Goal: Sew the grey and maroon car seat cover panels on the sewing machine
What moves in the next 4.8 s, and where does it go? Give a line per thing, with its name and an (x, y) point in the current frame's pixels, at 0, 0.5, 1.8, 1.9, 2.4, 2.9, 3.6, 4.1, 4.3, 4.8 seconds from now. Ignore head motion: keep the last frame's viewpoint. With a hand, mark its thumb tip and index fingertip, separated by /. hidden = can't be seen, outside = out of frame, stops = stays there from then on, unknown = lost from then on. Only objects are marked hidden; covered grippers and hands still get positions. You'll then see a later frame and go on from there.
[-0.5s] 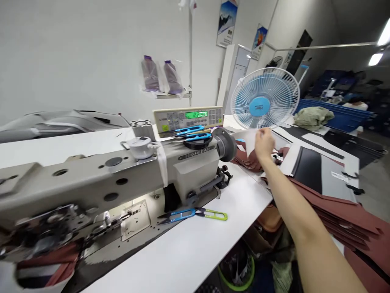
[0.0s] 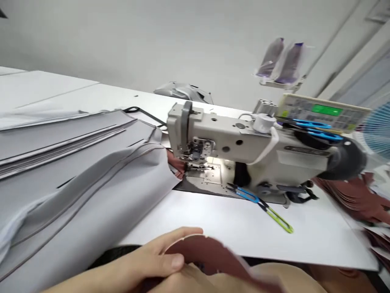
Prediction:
grey and maroon car seat cover: (76, 191) (68, 209) (118, 165) (119, 165) (115, 166) (113, 172) (108, 170) (110, 169) (108, 171) (115, 177)
small curved white-backed maroon panel: (213, 256) (45, 104) (146, 140) (147, 141) (149, 147) (158, 148) (155, 147) (157, 147) (157, 148) (162, 158)
left hand: (183, 254)/(203, 228) (133, 129)/(129, 126) (160, 168)/(171, 170) (160, 169)/(172, 171) (159, 170)/(176, 172) (170, 171)/(181, 178) (171, 169)/(181, 177) (169, 173)/(177, 180) (169, 175)/(182, 179) (179, 173)/(183, 178)

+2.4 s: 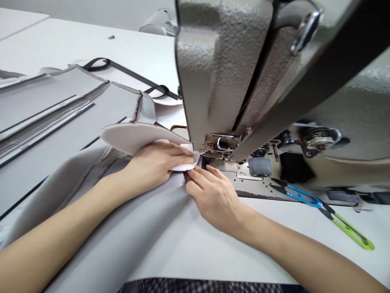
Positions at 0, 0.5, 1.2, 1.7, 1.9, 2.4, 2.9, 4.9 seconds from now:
grey and maroon car seat cover: (85, 175) (77, 196) (65, 193) (66, 193) (63, 198) (81, 212) (97, 186) (38, 181)
small curved white-backed maroon panel: (140, 137) (161, 146) (155, 143) (159, 144) (159, 147) (178, 175) (159, 156) (142, 140)
left hand: (169, 162)/(194, 162) (187, 166)/(205, 173) (189, 162)/(204, 171) (186, 169)/(200, 179) (187, 172)/(206, 175) (202, 170)/(208, 173) (193, 169)/(201, 172) (172, 94)/(165, 112)
right hand: (195, 187)/(190, 190) (208, 190)/(202, 193) (207, 190)/(200, 190) (209, 197)/(200, 196) (209, 197)/(200, 194) (211, 192)/(208, 192) (216, 184)/(209, 185) (179, 243)/(171, 232)

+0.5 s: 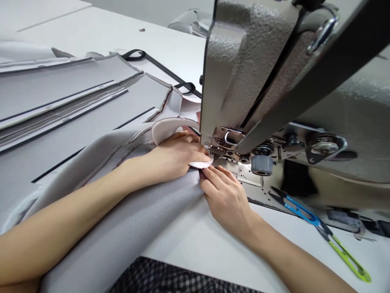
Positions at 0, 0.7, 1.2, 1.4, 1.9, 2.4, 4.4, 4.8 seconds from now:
grey and maroon car seat cover: (91, 163) (82, 158) (83, 158) (80, 161) (93, 176) (110, 157) (61, 144) outside
small curved white-backed maroon panel: (174, 129) (169, 125) (173, 126) (171, 129) (184, 157) (170, 137) (160, 117) (160, 117)
left hand: (190, 158)/(206, 169) (193, 155)/(205, 167) (190, 161)/(201, 173) (189, 164)/(207, 170) (204, 164)/(209, 169) (196, 162)/(203, 167) (188, 88)/(179, 104) (55, 85)/(74, 94)
right hand: (206, 185)/(200, 187) (206, 185)/(199, 184) (206, 192)/(198, 190) (207, 192)/(198, 188) (209, 188)/(206, 187) (215, 181)/(208, 181) (171, 228)/(165, 217) unknown

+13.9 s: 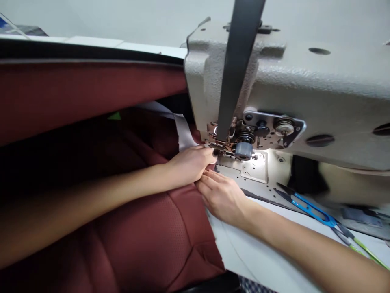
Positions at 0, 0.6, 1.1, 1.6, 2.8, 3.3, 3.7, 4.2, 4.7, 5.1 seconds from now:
grey and maroon car seat cover: (104, 171) (124, 191) (131, 194) (132, 192) (137, 194) (137, 188) (139, 186) (135, 192) (137, 186) (140, 186)
small curved white-backed maroon panel: (186, 137) (192, 138) (189, 131) (190, 131) (187, 130) (201, 143) (205, 147) (181, 136) (184, 150) (205, 149)
left hand: (209, 164)/(209, 171) (203, 162)/(206, 170) (208, 158)/(211, 163) (206, 160)/(207, 165) (212, 156)/(211, 158) (205, 153)/(205, 159) (205, 159)/(203, 166) (208, 161)/(209, 164) (207, 167)/(208, 168) (206, 161)/(211, 164)
right hand: (201, 192)/(195, 184) (203, 198)/(192, 185) (210, 185)/(200, 171) (213, 190)/(203, 173) (221, 180)/(207, 169) (218, 179)/(205, 170) (222, 181)/(207, 174) (221, 175)/(208, 171) (222, 184)/(208, 182) (225, 174)/(213, 175)

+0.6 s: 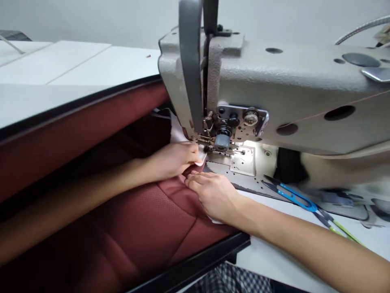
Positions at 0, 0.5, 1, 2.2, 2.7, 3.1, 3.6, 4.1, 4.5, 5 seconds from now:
grey and maroon car seat cover: (113, 191) (120, 194) (121, 192) (126, 193) (126, 188) (127, 186) (124, 191) (126, 186) (128, 186) (125, 187)
small curved white-backed maroon panel: (181, 137) (178, 130) (178, 130) (175, 128) (190, 141) (195, 145) (170, 136) (174, 149) (195, 147) (196, 148)
left hand: (193, 160)/(196, 167) (198, 155)/(201, 160) (196, 157)/(198, 163) (201, 153)/(200, 155) (194, 151)/(195, 156) (194, 157)/(193, 164) (198, 158)/(199, 161) (197, 164)/(198, 165) (196, 158)/(201, 162) (195, 158)/(202, 159)
right hand: (194, 194)/(183, 183) (200, 181)/(190, 169) (203, 186)/(193, 170) (211, 176)/(197, 166) (208, 175)/(196, 167) (212, 177)/(197, 171) (211, 171)/(198, 168) (212, 180)/(199, 178) (213, 169)/(203, 171) (216, 167)/(204, 167)

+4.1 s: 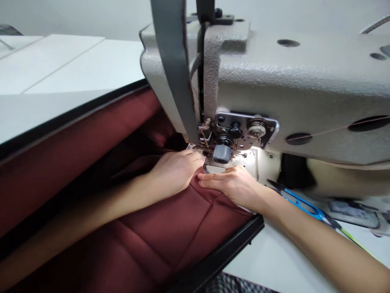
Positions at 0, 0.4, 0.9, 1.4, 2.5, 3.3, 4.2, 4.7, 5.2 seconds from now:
grey and maroon car seat cover: (119, 195) (122, 195) (118, 197) (119, 192) (119, 160) (105, 147) (123, 125) (126, 123) (130, 108)
small curved white-backed maroon panel: (171, 152) (193, 150) (195, 150) (200, 156) hidden (156, 163) (192, 162) (192, 156) (193, 153)
left hand: (195, 168)/(197, 169) (195, 162)/(200, 165) (194, 162)/(201, 162) (193, 162)/(198, 167) unknown
right hand: (211, 185)/(198, 183) (213, 175)/(202, 176) (216, 172)/(203, 171) (219, 183)/(207, 179) (202, 183)/(195, 170) (204, 188)/(198, 186) (197, 184)/(195, 190) (201, 182)/(194, 171) (189, 189)/(187, 178)

